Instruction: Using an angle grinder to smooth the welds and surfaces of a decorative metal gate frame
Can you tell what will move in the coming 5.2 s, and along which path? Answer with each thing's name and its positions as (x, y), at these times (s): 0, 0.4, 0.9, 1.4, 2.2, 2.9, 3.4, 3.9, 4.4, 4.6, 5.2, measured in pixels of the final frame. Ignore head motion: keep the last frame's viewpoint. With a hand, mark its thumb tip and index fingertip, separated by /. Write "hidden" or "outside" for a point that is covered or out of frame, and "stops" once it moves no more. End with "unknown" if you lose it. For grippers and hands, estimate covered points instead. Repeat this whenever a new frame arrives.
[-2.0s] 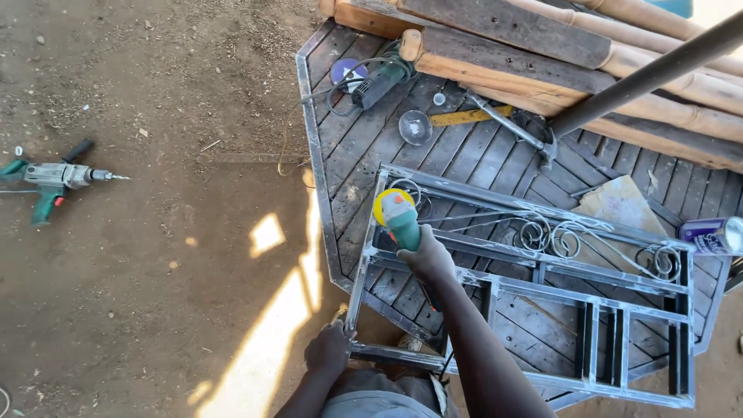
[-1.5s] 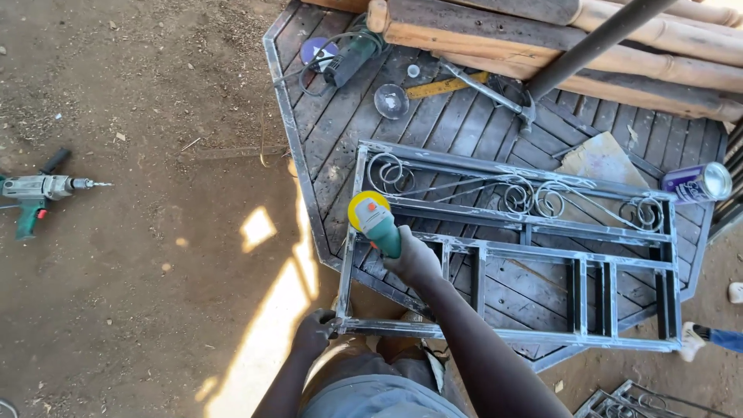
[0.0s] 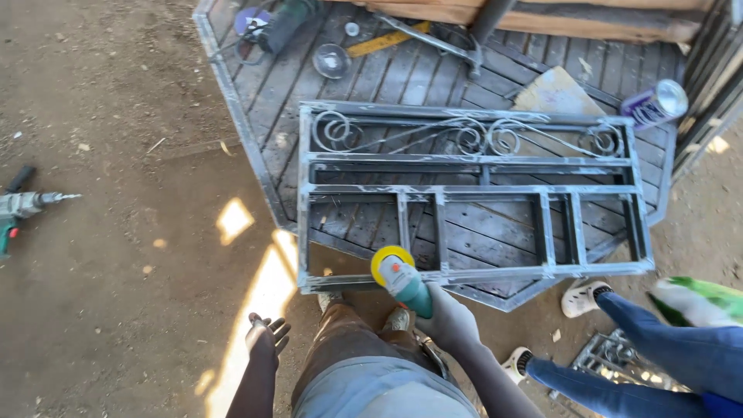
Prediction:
teal angle grinder with yellow disc: (406, 286) (494, 299) (517, 297) (468, 304) (474, 220) (460, 226) (436, 228) (438, 197) (435, 229) (436, 244) (439, 273)
left hand: (251, 316)/(273, 320) (305, 285)/(318, 286) (317, 281)/(291, 282) (355, 282)/(349, 281) stops
right hand: (413, 319)/(424, 299) (493, 336)/(506, 316) (509, 330)/(525, 318) (471, 338)/(483, 322) (469, 249)/(482, 240) (460, 258)/(472, 241) (455, 253)/(452, 228) (450, 226)/(455, 205) (459, 252)/(451, 228) (458, 268)/(450, 244) (464, 298)/(456, 272)

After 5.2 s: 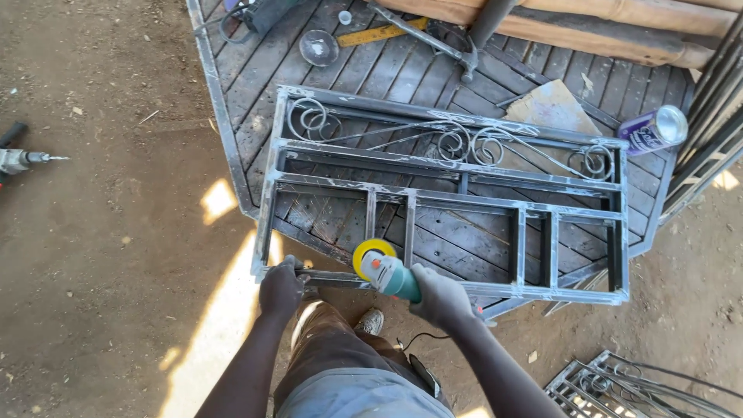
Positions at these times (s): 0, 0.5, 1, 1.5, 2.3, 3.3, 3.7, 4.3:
teal angle grinder with yellow disc: (392, 276) (526, 313) (500, 310) (555, 314) (684, 293) (681, 242) (678, 257) (698, 264)
decorative metal gate frame with scrolls: (455, 200) (455, 204) (451, 204) (451, 198) (481, 204) (492, 212) (507, 214) (502, 212)
left hand: (307, 276)/(302, 269) (305, 276)/(299, 267) (303, 277)/(305, 268) (347, 263)/(335, 266) (526, 288)/(514, 280) (582, 303)/(583, 305) (581, 290)/(585, 301) (574, 322)/(576, 322)
right hand: (414, 305)/(411, 278) (516, 347)/(533, 339) (494, 347)/(508, 335) (544, 343)/(560, 341) (689, 324)/(693, 306) (700, 270)/(695, 249) (703, 281)/(700, 264) (716, 294)/(710, 282)

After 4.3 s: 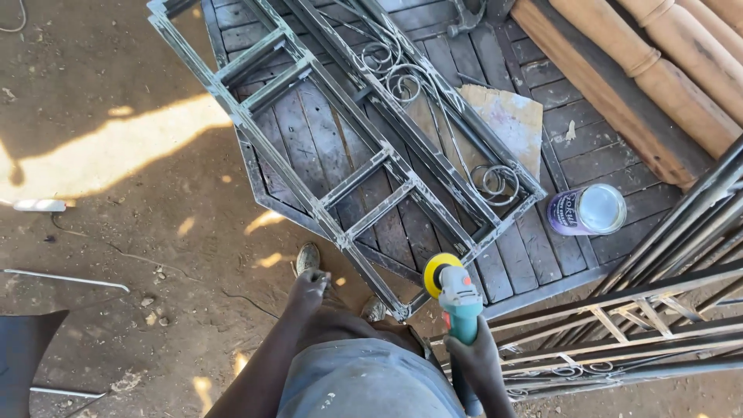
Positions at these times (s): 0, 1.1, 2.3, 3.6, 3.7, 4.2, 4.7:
teal angle grinder with yellow disc: (460, 304) (354, 221) (211, 239) (268, 216) (306, 210) (295, 208) (311, 201)
decorative metal gate frame with scrolls: (346, 118) (339, 100) (320, 42) (270, 0) (263, 1) (276, 12) outside
left hand: (328, 277)/(331, 281) (268, 134)/(226, 132) (245, 13)/(241, 9) (202, 116)/(196, 125) (202, 134)/(195, 140) (203, 146)/(197, 148) (219, 174)/(204, 178)
right hand: (445, 341)/(455, 331) (313, 232)/(334, 235) (174, 221)/(185, 236) (232, 232)/(262, 234) (270, 227)/(296, 233) (253, 201)/(290, 223) (282, 186)/(293, 215)

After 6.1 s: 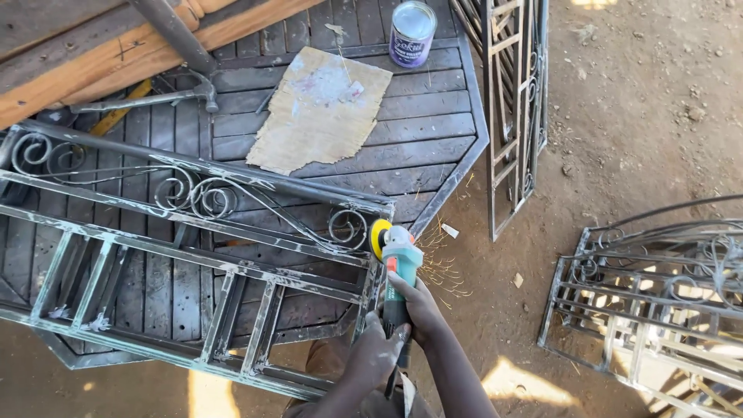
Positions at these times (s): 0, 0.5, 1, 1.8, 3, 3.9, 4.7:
teal angle grinder with yellow disc: (399, 265) (410, 265) (396, 254) (384, 253) (387, 268) (426, 314) (378, 361)
decorative metal gate frame with scrolls: (174, 253) (174, 253) (174, 253) (174, 253) (174, 253) (167, 268) (168, 259)
left hand: (406, 324)/(386, 315) (417, 324)/(395, 309) (402, 326)/(398, 328) (404, 322)/(401, 322) (409, 350)/(412, 353) (259, 367)/(251, 354) (225, 340)/(214, 342)
right hand: (388, 275)/(389, 279) (405, 269)/(395, 290) (381, 274)/(399, 275) (370, 275)/(397, 276) (379, 296)/(407, 294) (421, 343)/(412, 334) (359, 398)/(361, 384)

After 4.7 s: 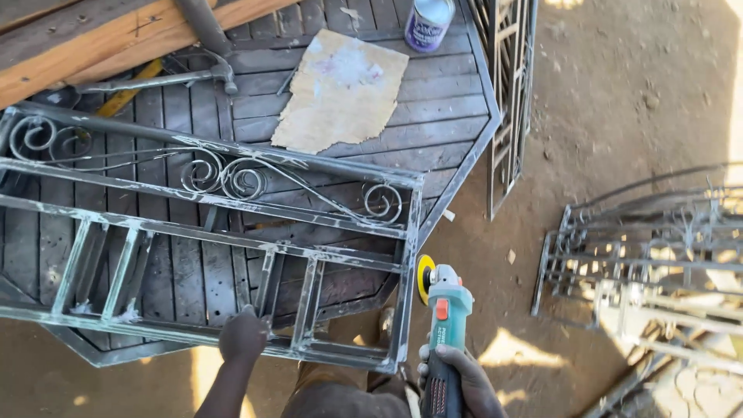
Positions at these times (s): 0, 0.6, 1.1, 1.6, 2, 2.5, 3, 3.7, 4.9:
teal angle grinder with yellow disc: (447, 313) (411, 268) (364, 211) (446, 210) (307, 216) (220, 214) outside (192, 219) (59, 171)
decorative metal gate frame with scrolls: (207, 239) (239, 240) (245, 237) (248, 239) (243, 240) (227, 238) (227, 238) (220, 242) (248, 247)
left hand: (267, 319)/(254, 323) (315, 318)/(314, 311) (275, 336)/(273, 324) (272, 336)/(277, 323) (305, 313)/(294, 321) (204, 264)/(233, 274) outside/(43, 264) (123, 281)/(122, 294) (142, 345)/(144, 342)
right hand: (436, 347)/(430, 337) (386, 309)/(400, 298) (354, 253)/(371, 239) (424, 240)/(445, 242) (305, 259)/(326, 248) (201, 257)/(229, 252) outside/(26, 249) (169, 263)/(200, 254) (39, 215)/(83, 200)

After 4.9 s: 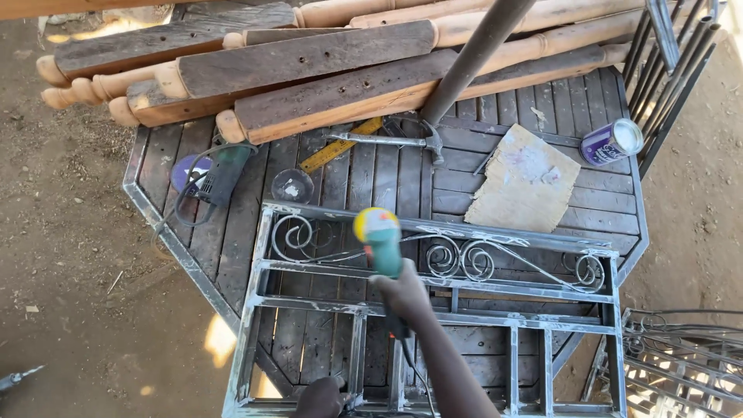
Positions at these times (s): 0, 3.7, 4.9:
teal angle grinder with yellow disc: (382, 244) (606, 271) (446, 313)
left hand: (345, 393)/(339, 387) (358, 387)/(342, 372) (338, 407)/(333, 401)
right hand: (370, 284)/(388, 271) (583, 290)/(593, 293) (439, 359)/(454, 348)

